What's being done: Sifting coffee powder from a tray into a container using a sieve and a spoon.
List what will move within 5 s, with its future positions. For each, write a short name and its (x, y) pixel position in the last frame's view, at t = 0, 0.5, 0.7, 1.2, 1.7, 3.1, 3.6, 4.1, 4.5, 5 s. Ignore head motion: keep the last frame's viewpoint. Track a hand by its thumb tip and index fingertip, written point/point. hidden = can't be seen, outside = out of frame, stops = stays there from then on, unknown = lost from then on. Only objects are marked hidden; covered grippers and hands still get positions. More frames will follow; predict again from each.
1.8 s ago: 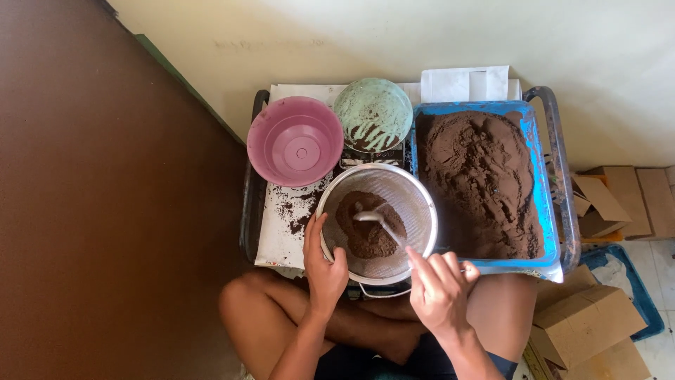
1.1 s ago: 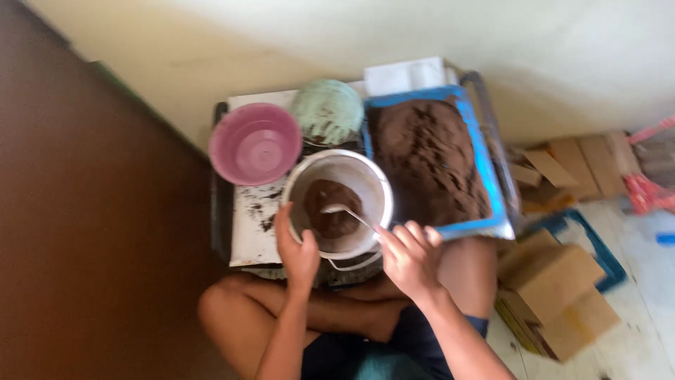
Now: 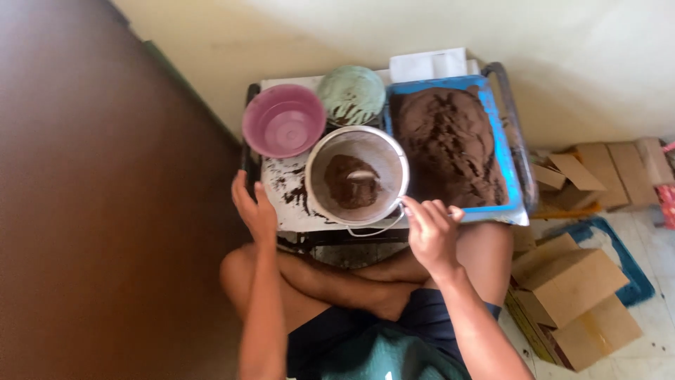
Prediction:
metal spoon: (373, 179) (364, 179) (360, 177) (360, 178) (359, 178) (354, 181) stops
left hand: (258, 184)/(244, 171) (233, 168)/(209, 172) (232, 165)/(211, 171) (232, 162)/(215, 172) (231, 161)/(215, 171) (233, 161)/(215, 173) (231, 161)/(213, 175) (227, 161)/(213, 174) stops
right hand: (407, 208)/(400, 200) (399, 202)/(393, 195) (395, 200)/(389, 193) (392, 198)/(388, 192) (390, 197)/(386, 191) (383, 203)/(374, 198) (385, 207)/(376, 201) (387, 207)/(378, 199) (385, 204)/(375, 197) (384, 201)/(378, 196)

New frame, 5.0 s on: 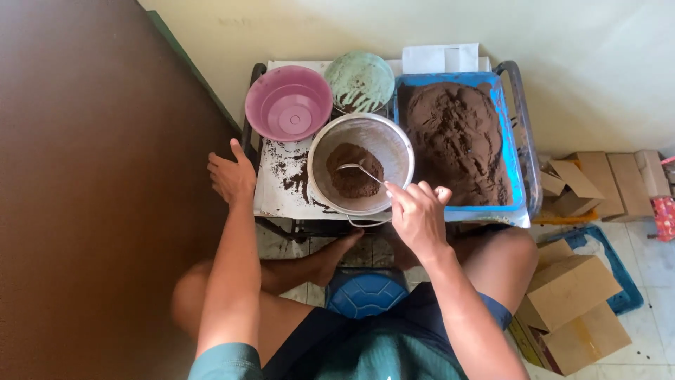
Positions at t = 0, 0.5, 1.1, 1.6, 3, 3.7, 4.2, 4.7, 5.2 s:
round metal mesh sieve: (361, 164) (361, 164) (361, 164) (361, 164) (366, 111) (364, 108) (363, 112) (363, 117) (362, 119)
metal spoon: (361, 169) (377, 142) (401, 92) (391, 123) (384, 84) (365, 101) (367, 107) (370, 95) (363, 105)
left hand: (232, 141)/(214, 156) (229, 132)/(211, 145) (234, 111)/(210, 99) (326, 166)/(304, 155) (332, 142)/(309, 141) (332, 128)/(308, 111) (328, 131)/(304, 117) (328, 136)/(305, 121) (326, 137)/(304, 122)
right hand: (392, 193)/(386, 187) (408, 163)/(401, 159) (438, 97)/(429, 93) (422, 143)/(414, 136) (420, 115)/(410, 90) (406, 124)/(388, 105) (413, 129)/(397, 113) (412, 122)/(398, 104) (412, 117)/(396, 109)

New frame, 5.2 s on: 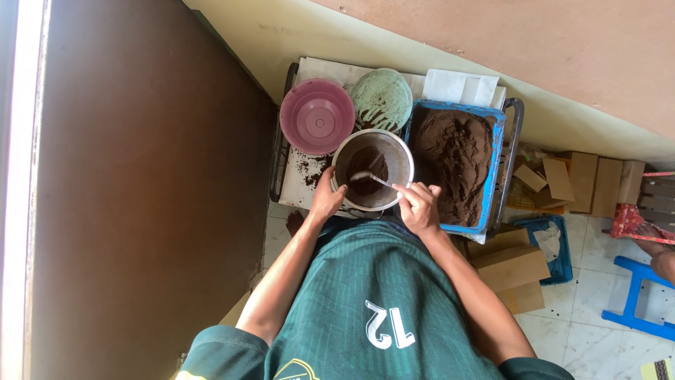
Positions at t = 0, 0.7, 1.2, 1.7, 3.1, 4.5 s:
metal spoon: (371, 176) (377, 174) (389, 163) (381, 168) stops
left hand: (345, 188)/(333, 167) (345, 188)/(333, 168) (346, 191)/(333, 168) (348, 191)/(333, 168) (348, 197)/(336, 169) (347, 202)/(336, 173)
right hand: (399, 192)/(391, 185) (403, 191)/(397, 185) (410, 190)/(405, 178) (404, 192)/(399, 183) (402, 193)/(398, 181) (393, 181)/(388, 173)

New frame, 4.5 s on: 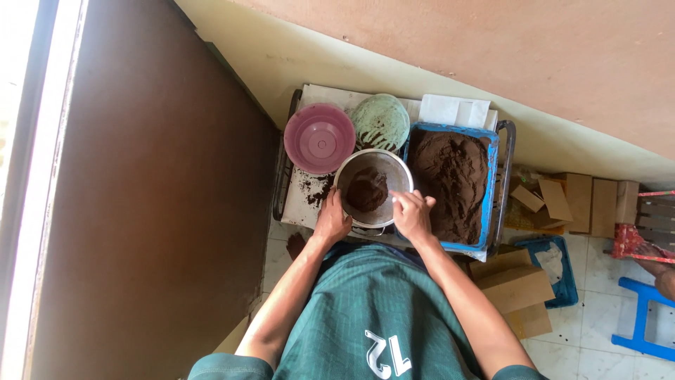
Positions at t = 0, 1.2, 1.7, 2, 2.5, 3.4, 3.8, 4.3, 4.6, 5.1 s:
metal spoon: (384, 187) (384, 180) (379, 186) (393, 187) (377, 199) (376, 193) (375, 194) (377, 191) (375, 189) (386, 198)
right hand: (394, 199)/(389, 191) (396, 196)/(392, 185) (394, 197)/(386, 192) (408, 204)/(404, 198) (403, 215)/(398, 211) (401, 214)/(395, 206) (396, 212)/(391, 205) (401, 212)/(394, 204) (400, 207)/(391, 200) (411, 217)/(404, 210)

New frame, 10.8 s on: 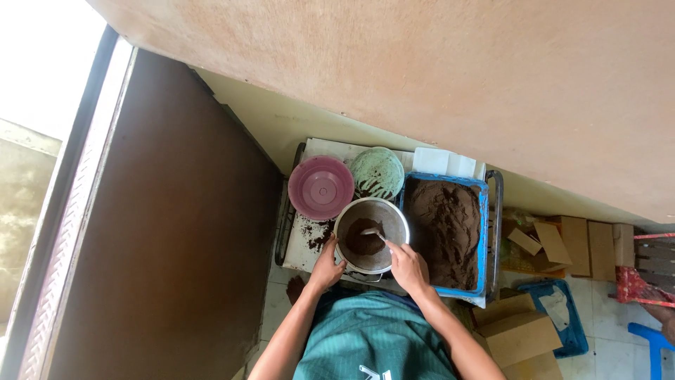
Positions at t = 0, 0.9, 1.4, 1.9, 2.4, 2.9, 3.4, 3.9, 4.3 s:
left hand: (345, 261)/(337, 239) (346, 262)/(337, 238) (345, 261)/(336, 238) (343, 258)/(335, 237) (333, 247)/(324, 236) (344, 256)/(337, 253) (336, 253)/(332, 247) (338, 252)/(331, 246) (339, 249)/(329, 242)
right hand: (394, 251)/(386, 244) (391, 252)/(384, 243) (392, 252)/(382, 244) (395, 249)/(386, 240) (397, 239)/(390, 230) (395, 247)/(391, 233) (388, 248)/(380, 241) (393, 249)/(386, 237) (391, 253)/(382, 245)

